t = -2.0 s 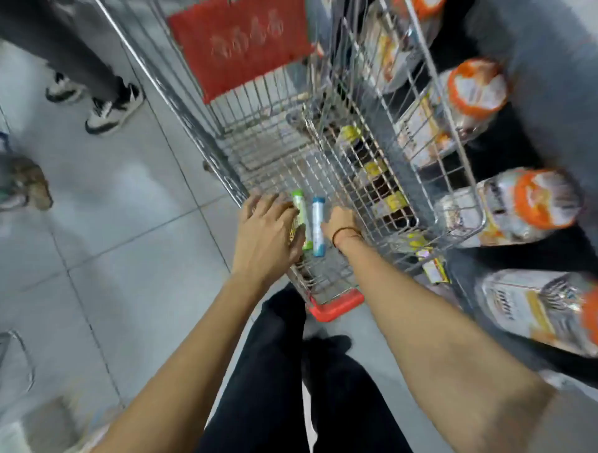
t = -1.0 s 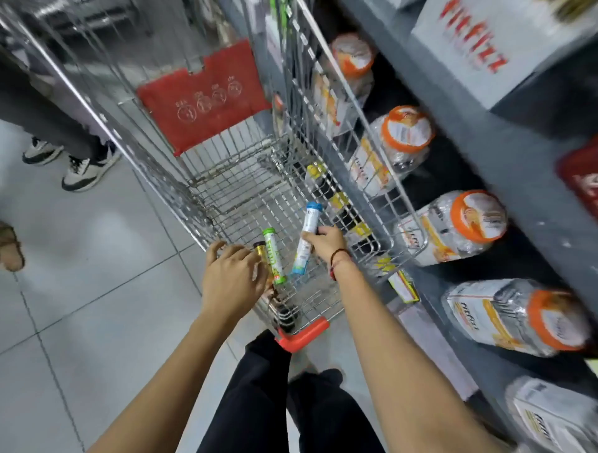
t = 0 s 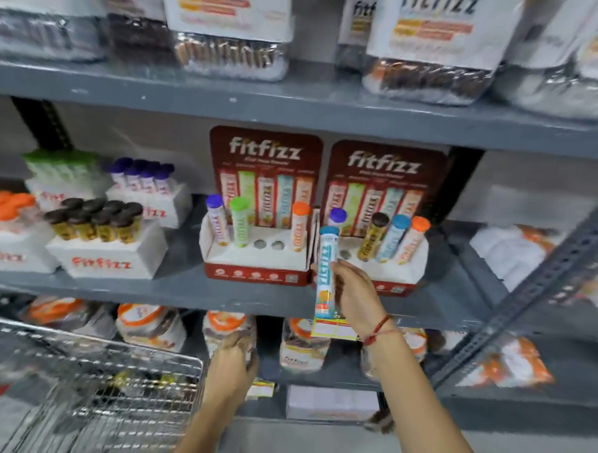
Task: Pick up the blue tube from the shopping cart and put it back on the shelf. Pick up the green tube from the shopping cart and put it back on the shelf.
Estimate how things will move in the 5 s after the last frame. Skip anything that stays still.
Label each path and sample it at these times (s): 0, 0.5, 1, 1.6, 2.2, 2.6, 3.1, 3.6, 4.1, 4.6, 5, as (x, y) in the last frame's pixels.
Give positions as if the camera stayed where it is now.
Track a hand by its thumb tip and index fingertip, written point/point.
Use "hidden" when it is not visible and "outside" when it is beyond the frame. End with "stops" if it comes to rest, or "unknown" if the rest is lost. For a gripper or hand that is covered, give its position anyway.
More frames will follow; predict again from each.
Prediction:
blue Fitfizz tube: (326, 273) (355, 261) (303, 240) (278, 221) stops
green Fitfizz tube: outside outside outside outside outside outside outside outside outside outside (161, 349)
left hand: (252, 355)/(252, 339) (278, 309)/(276, 286) (254, 310)/(252, 287) (251, 312)/(251, 290) (251, 316)/(250, 292) (247, 310)/(247, 289) (108, 376)/(107, 360) outside outside outside (120, 382)/(122, 374)
right hand: (329, 265)/(320, 262) (352, 249)/(347, 239) (303, 231)/(300, 226) (274, 223)/(283, 224) (275, 228)/(284, 227) (276, 233)/(285, 230) (162, 334)/(164, 330) outside outside outside (162, 363)/(162, 361)

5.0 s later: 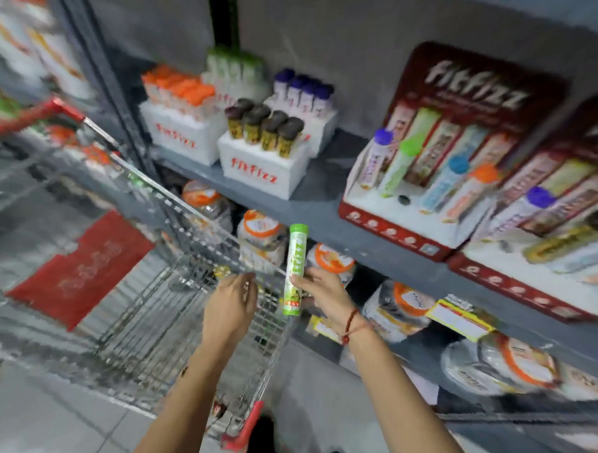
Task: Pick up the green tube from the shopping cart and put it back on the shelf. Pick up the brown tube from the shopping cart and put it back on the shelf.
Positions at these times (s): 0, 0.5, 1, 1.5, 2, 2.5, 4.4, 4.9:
green Fitfizz tube: (295, 269) (427, 241) (461, 236) (521, 229) (528, 221) (532, 225) hidden hidden
brown Fitfizz tube: hidden hidden hidden hidden hidden hidden (200, 386) (234, 304)
left hand: (253, 281)/(254, 275) (377, 251)/(382, 244) (379, 254)/(382, 243) (392, 269)/(398, 259) (393, 268)/(399, 256) (391, 270)/(398, 253) (157, 364)/(160, 362) (172, 360)/(171, 358)
right hand: (291, 281)/(288, 279) (432, 253)/(433, 243) (460, 243)/(464, 231) (518, 241)/(526, 226) (527, 241)/(531, 227) (509, 237)/(522, 240) (199, 392)/(206, 384) (222, 310)/(232, 315)

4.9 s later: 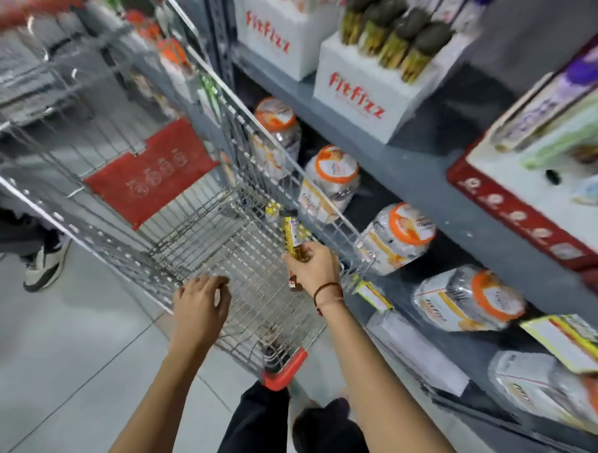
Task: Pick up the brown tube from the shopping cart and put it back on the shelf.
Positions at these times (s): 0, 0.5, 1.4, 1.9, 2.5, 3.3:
brown Fitfizz tube: (293, 248) (527, 260) outside outside outside outside
left hand: (225, 288)/(225, 286) (420, 248)/(422, 241) (492, 247)/(503, 236) (473, 241)/(489, 226) (466, 243)/(488, 226) (467, 243)/(489, 224)
right hand: (282, 252)/(292, 261) (503, 258)/(524, 274) outside outside outside (589, 156)/outside

